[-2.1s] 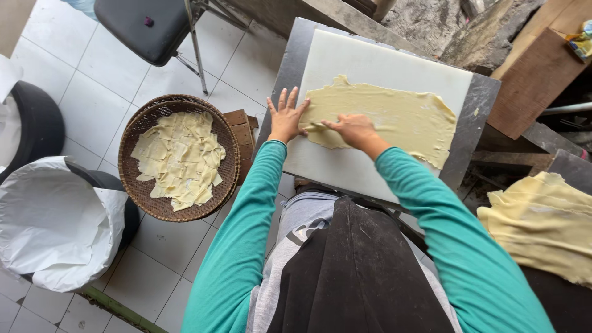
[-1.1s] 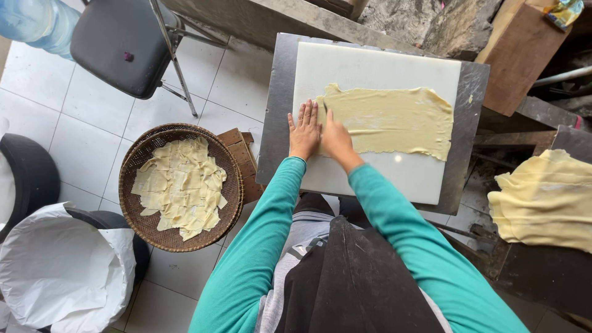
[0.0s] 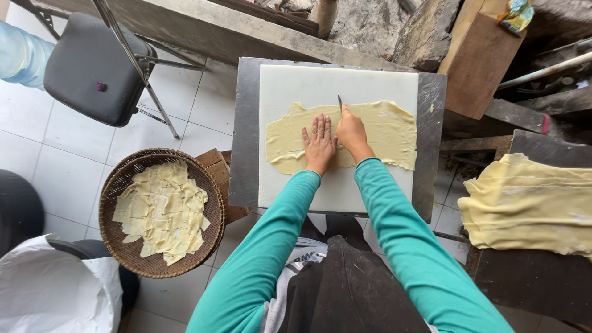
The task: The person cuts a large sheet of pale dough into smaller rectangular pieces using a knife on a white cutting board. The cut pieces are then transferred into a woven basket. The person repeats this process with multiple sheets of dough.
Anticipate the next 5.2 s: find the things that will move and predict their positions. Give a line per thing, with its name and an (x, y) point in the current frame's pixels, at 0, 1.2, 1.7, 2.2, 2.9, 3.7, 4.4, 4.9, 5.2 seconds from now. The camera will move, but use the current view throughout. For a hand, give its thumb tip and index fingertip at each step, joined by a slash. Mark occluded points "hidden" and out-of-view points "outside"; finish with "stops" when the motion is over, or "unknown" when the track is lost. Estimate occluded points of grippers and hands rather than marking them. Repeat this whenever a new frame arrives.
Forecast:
small knife with teal handle: (341, 104) (398, 98) (429, 185) (413, 174) (295, 181) (239, 202) (432, 204) outside outside
white cutting board: (338, 139) (338, 139) (338, 139) (334, 137) (220, 228) (193, 259) (342, 159) (366, 151) (366, 151)
pale dough sheet with ragged edges: (340, 136) (340, 136) (340, 136) (337, 139) (207, 226) (118, 259) hidden hidden hidden
long pale dough sheet: (535, 203) (535, 203) (535, 203) (535, 203) (535, 203) (535, 203) (535, 203) (535, 203) (560, 198)
left hand: (333, 137)/(325, 117) (388, 124)/(387, 104) (360, 124)/(350, 105) (265, 177)/(256, 183) (183, 311)/(197, 313) outside (255, 194)/(256, 194) (314, 176)/(306, 168) (359, 171)/(349, 155)
right hand: (342, 122)/(345, 103) (398, 114)/(401, 96) (417, 188)/(426, 179) (402, 181)/(408, 180) (290, 203)/(288, 192) (238, 219)/(239, 215) (423, 199)/(425, 196) outside outside

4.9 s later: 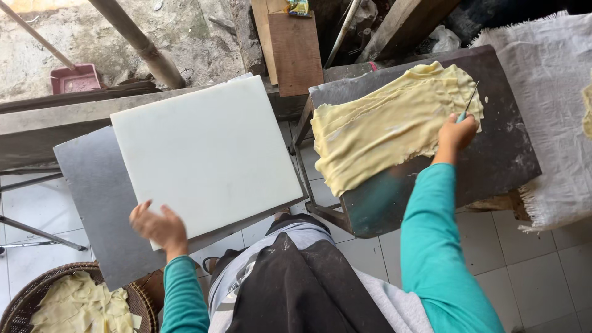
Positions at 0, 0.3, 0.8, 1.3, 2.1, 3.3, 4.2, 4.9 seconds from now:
small knife with teal handle: (467, 106) (467, 100) (452, 91) (303, 89) (268, 140) (252, 136) (279, 123) (243, 145)
long pale dough sheet: (396, 125) (398, 122) (389, 124) (253, 137) (195, 156) (206, 154) stops
left hand: (163, 205)/(147, 201) (213, 180)/(191, 171) (176, 210)/(152, 221) (158, 213)/(159, 219) (151, 178)/(148, 174) (156, 193)/(120, 201) (126, 171)/(114, 166) (193, 202)/(188, 187)
right hand: (453, 112)/(464, 114) (447, 108)/(460, 109) (438, 103)/(450, 102) (271, 102)/(285, 98) (257, 146)/(263, 148) (248, 139)/(251, 131) (272, 129)/(285, 126) (243, 157)/(249, 146)

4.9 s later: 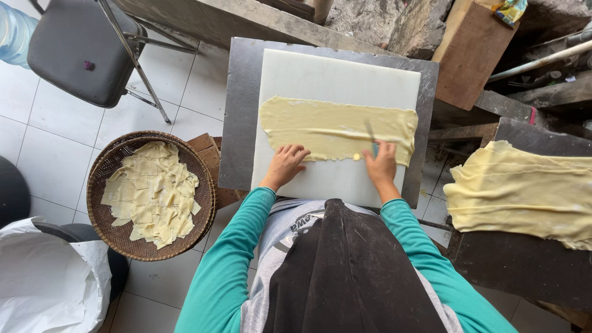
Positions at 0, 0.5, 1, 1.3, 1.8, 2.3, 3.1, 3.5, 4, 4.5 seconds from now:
small knife with teal handle: (373, 140) (362, 144) (344, 137) (329, 125) (377, 136) (369, 151) (276, 122) (265, 126) (363, 126) (402, 132)
left hand: (303, 167)/(306, 152) (295, 152)/(296, 150) (291, 153)/(292, 150) (290, 148)/(292, 146) (285, 156)/(291, 153) (298, 156)/(299, 154) (271, 143)/(259, 108) (269, 144)/(264, 111) (273, 142)/(265, 107) (277, 144)/(266, 107)
right hand: (367, 151)/(378, 143) (364, 155)/(369, 147) (346, 148)/(348, 135) (332, 135)/(332, 124) (369, 150)/(378, 139) (376, 160)/(377, 156) (295, 125)/(277, 121) (280, 126)/(265, 126) (384, 134)/(366, 126) (411, 144)/(403, 132)

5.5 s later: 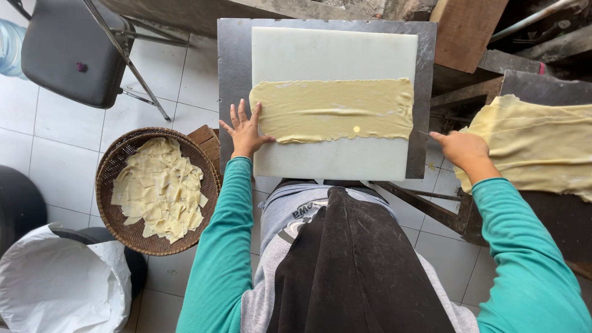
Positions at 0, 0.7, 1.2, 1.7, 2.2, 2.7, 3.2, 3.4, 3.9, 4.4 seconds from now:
small knife with teal handle: (428, 134) (293, 93) (318, 97) (335, 141) (336, 167) (358, 124) (390, 87) (385, 152) (410, 142) (408, 167)
white cutting board: (333, 103) (333, 103) (333, 103) (333, 103) (333, 103) (333, 103) (333, 103) (333, 103) (335, 97) (299, 176)
long pale dough sheet: (332, 110) (332, 110) (332, 110) (332, 110) (332, 110) (332, 110) (332, 110) (332, 110) (334, 104) (303, 169)
left hand: (277, 144)/(261, 104) (290, 118)/(280, 98) (304, 112)/(293, 91) (313, 114)/(304, 93) (324, 116)/(317, 94) (348, 111)/(345, 89) (378, 112)/(378, 90) (381, 110)/(380, 88) (263, 143)/(249, 144) (233, 219)/(240, 222)
right hand: (449, 143)/(431, 134) (293, 109)/(297, 90) (321, 107)/(322, 90) (337, 161)/(338, 143) (335, 191)/(339, 168) (355, 144)/(361, 123) (386, 106)/(393, 89) (380, 176)/(388, 153) (404, 149)/(409, 150) (391, 168)/(399, 168)

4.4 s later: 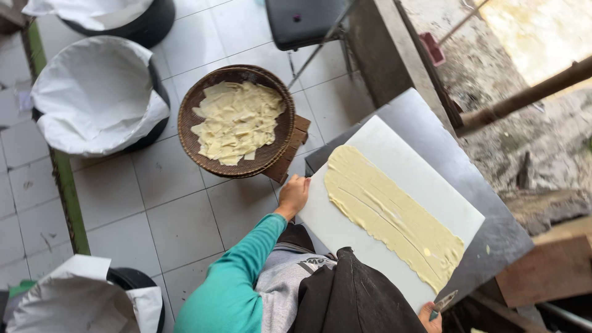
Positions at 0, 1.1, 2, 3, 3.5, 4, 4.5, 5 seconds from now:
small knife with teal handle: (441, 306) (319, 144) (426, 313) (408, 225) (287, 120) (419, 288) outside outside
white cutting board: (388, 216) (241, 158) (405, 213) (419, 217) stops
long pale dough sheet: (392, 216) (220, 107) hidden hidden hidden hidden hidden hidden
small tapered dough piece: hidden (192, 175) (356, 172) (312, 152) hidden hidden hidden hidden
small rectangular dough piece: hidden (278, 155) (419, 259) (390, 238) (267, 124) hidden hidden hidden
tiny triangular dough scrap: hidden hidden (350, 187) (344, 193) (344, 193) (365, 201) hidden hidden
left hand: (308, 180)/(304, 186) (180, 193)/(184, 202) (333, 178)/(325, 176) (307, 154)/(304, 153) (236, 165)/(227, 161) (364, 199)/(373, 190) (304, 151)/(300, 131) (438, 327)/(441, 316)
right hand: (432, 292)/(431, 298) (312, 155)/(314, 165) (430, 297)/(428, 307) (393, 230)/(400, 232) (278, 125)/(285, 118) (403, 278)/(408, 281) outside outside

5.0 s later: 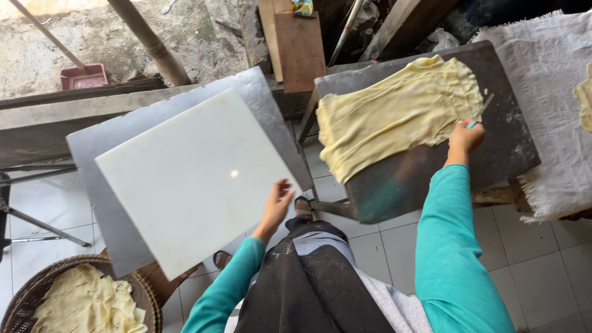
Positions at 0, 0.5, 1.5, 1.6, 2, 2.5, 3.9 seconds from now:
small knife with teal handle: (478, 117) (470, 98) hidden hidden hidden (267, 124) (274, 149)
wide pale dough sheet: (398, 113) (408, 115) (302, 117) (261, 111) (186, 119) (194, 151) (194, 167)
left hand: (290, 190)/(286, 181) (330, 174)/(329, 174) (247, 179)/(267, 171) (207, 187)/(217, 181) (98, 173)/(97, 171) (155, 195)/(146, 200) (182, 226)/(169, 214)
right hand: (462, 120)/(466, 119) (456, 102)/(464, 104) (207, 125)/(216, 122) (194, 97)/(202, 94) (265, 61)/(272, 56) (257, 130)/(264, 131) (260, 152)/(274, 147)

